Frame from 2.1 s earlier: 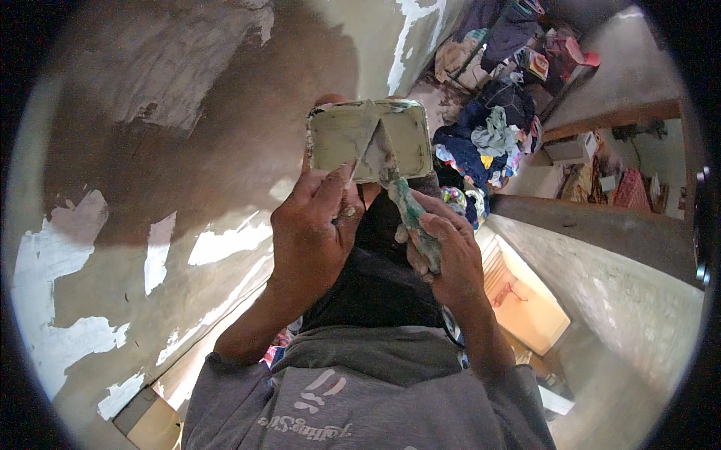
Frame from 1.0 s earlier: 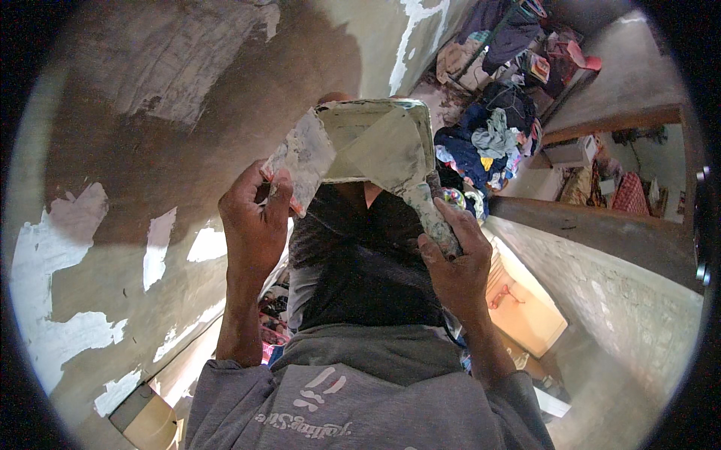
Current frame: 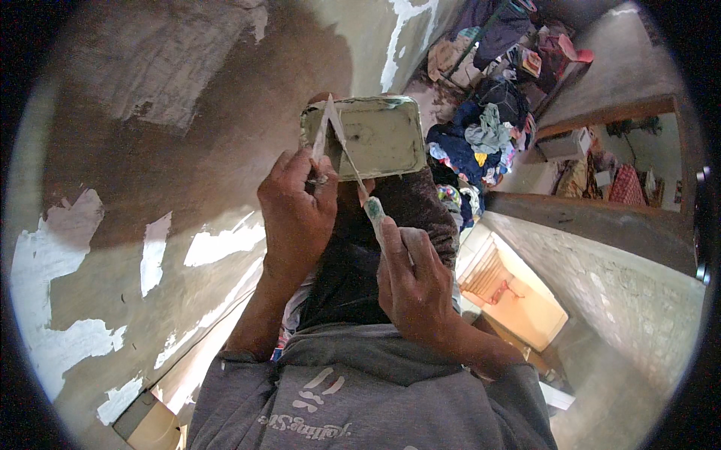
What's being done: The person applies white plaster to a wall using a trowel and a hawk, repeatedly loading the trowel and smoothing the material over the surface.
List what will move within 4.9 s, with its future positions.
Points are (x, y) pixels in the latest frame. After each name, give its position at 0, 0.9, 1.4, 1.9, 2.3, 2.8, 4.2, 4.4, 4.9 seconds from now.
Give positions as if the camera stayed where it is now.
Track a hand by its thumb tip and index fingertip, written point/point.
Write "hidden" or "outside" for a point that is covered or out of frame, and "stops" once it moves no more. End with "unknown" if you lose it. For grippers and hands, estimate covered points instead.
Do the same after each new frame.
green-handled putty knife: (365, 193) (392, 192) (383, 173) (390, 174) (441, 168) (430, 190) (425, 177) (423, 177) (434, 171)
flat orange-edged metal scraper: (320, 137) (315, 146) (326, 164) (332, 169) (326, 155) (329, 164) (357, 145) (358, 141) (337, 150)
left hand: (328, 164)/(317, 170) (300, 156)/(306, 173) (304, 169)/(307, 187) (305, 174)/(306, 189) (302, 192)/(306, 170) (306, 200)/(320, 179) (372, 200)/(369, 167) (373, 195)/(369, 162) (339, 173)/(328, 154)
right hand: (391, 257)/(390, 215) (418, 255)/(415, 218) (403, 230)/(398, 189) (415, 224)/(407, 189) (472, 213)/(475, 185) (472, 223)/(454, 204) (430, 214)/(450, 190) (433, 223)/(452, 199) (450, 223)/(469, 197)

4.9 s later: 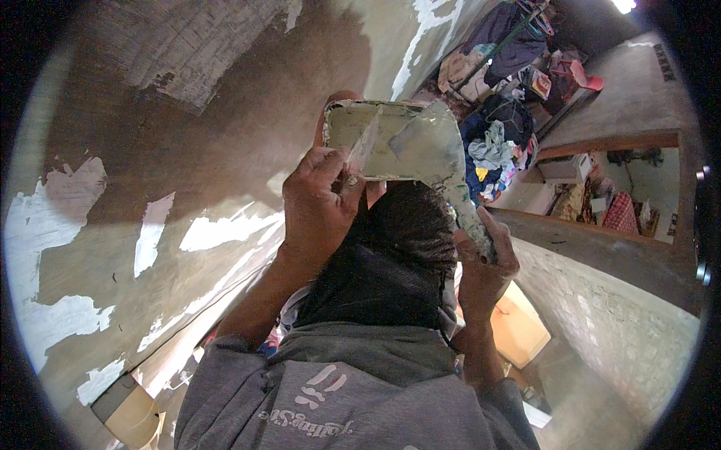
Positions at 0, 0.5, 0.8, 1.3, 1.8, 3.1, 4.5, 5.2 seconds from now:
green-handled putty knife: (449, 182) (447, 189) (438, 186) (440, 205) (416, 198) (454, 220) (433, 195) (423, 189)
flat orange-edged metal scraper: (360, 150) (353, 154) (368, 158) (356, 148) (348, 167) (351, 157) (341, 154) (349, 167)
left hand: (360, 173)/(351, 152) (343, 171)/(332, 152) (362, 175)/(349, 158) (342, 156)/(336, 157) (331, 164)/(331, 163) (327, 198)/(339, 182) (323, 200)/(335, 182) (331, 209)/(344, 191)
right hand: (460, 234)/(480, 212) (480, 222)/(460, 222) (472, 218)/(453, 221) (465, 241)/(449, 233) (435, 235)/(439, 222) (486, 254)/(481, 243) (460, 224)/(465, 211) (447, 218)/(453, 206)

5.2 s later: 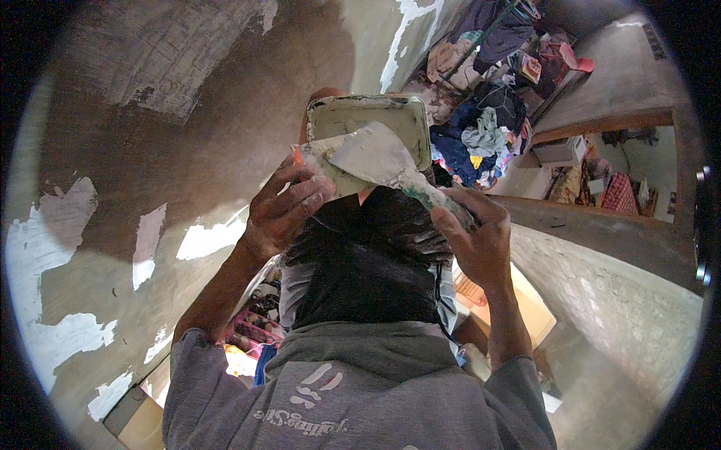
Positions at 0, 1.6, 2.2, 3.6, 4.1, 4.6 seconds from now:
green-handled putty knife: (411, 182) (429, 177) (416, 185) (367, 208) (363, 196) (385, 195)
flat orange-edged metal scraper: (335, 165) (358, 141) (340, 141) (325, 140) (324, 137) (319, 134)
left hand: (319, 209)/(330, 190) (345, 170)/(345, 143) (339, 157)/(330, 136) (302, 159)/(304, 167) (302, 157)/(302, 153) (300, 160)/(294, 152)
right hand: (438, 210)/(444, 197) (440, 219)/(458, 194) (431, 235)/(449, 204) (393, 268)/(384, 239) (377, 262)/(368, 229) (397, 251)/(404, 214)

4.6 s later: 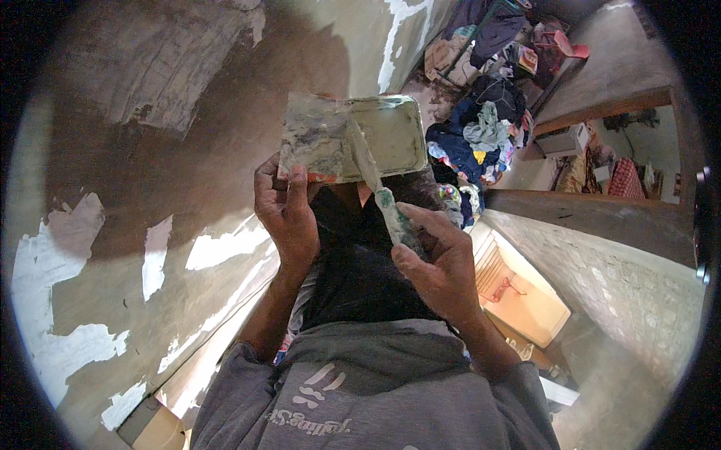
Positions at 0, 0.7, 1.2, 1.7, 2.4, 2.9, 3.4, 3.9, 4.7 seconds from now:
green-handled putty knife: (382, 193) (397, 191) (368, 206) (367, 203) (398, 170) (391, 168) (392, 186) (418, 187) (415, 178)
flat orange-edged metal scraper: (314, 138) (316, 138) (316, 134) (327, 144) (293, 174) (314, 172) (322, 151) (308, 155) (301, 157)
left hand: (297, 165)/(291, 157) (301, 165)/(303, 157) (311, 172)/(304, 153) (320, 179)/(315, 163) (274, 195)/(265, 179) (305, 181)/(292, 163) (319, 166)/(307, 144) (288, 158)/(282, 157) (279, 159)/(279, 167)
right hand: (397, 248)/(402, 212) (405, 242)/(411, 201) (384, 252)/(384, 213) (382, 250)/(383, 208) (418, 218)/(428, 180) (426, 216)/(420, 183) (427, 238)/(423, 201) (438, 227)/(445, 206) (443, 206)/(435, 194)

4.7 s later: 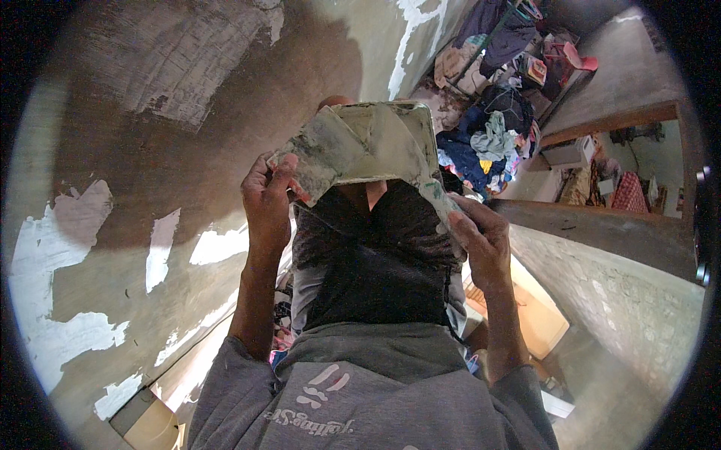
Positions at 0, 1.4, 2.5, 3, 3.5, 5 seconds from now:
rectangular plastic plaster tub: (376, 142) (376, 142) (376, 142) (378, 141) (357, 163) (245, 237)
green-handled putty knife: (426, 183) (396, 173) (398, 176) (398, 176) (385, 196) (292, 263)
flat orange-edged metal scraper: (314, 156) (314, 140) (484, 132) (440, 116) (428, 120) (305, 67)
left hand: (293, 157)/(292, 166) (295, 167)/(286, 151) (302, 145)/(309, 151) (312, 131)/(317, 147) (278, 151)/(321, 141) (189, 279)/(218, 236)
right hand: (453, 211)/(445, 200) (413, 205)/(425, 177) (487, 170)/(482, 159) (449, 145)/(436, 132) (448, 144)/(430, 129) (310, 99)/(314, 80)

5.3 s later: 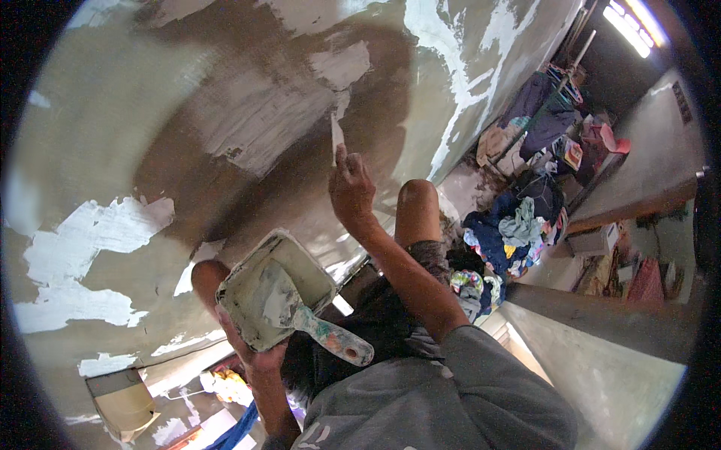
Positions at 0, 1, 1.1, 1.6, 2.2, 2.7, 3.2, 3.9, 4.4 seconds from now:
rectangular plastic plaster tub: (276, 289) (268, 284) (269, 282) (271, 279) (266, 283) (267, 278) (269, 272) (277, 269) (280, 266)
green-handled putty knife: (303, 318) (291, 312) (291, 310) (294, 306) (289, 307) (289, 303) (291, 298) (299, 293) (303, 289)
flat orange-edged metal scraper: (337, 137) (332, 131) (337, 127) (343, 118) (358, 107) (359, 100) (372, 101) (400, 72) (391, 75)
left hand: (224, 320)/(246, 286) (277, 315)/(225, 295) (282, 314)/(227, 296) (263, 311)/(223, 292) (270, 310)/(226, 293) (276, 311)/(229, 293) (240, 295)/(236, 275) (288, 294)/(237, 273) (298, 294)/(240, 270)
right hand: (333, 169)/(340, 145) (319, 157)/(332, 133) (319, 157)/(332, 132) (327, 146)/(338, 122) (343, 133)/(358, 108) (350, 125)/(361, 100) (360, 124)/(373, 105) (388, 87)/(398, 74) (386, 96)/(396, 78)

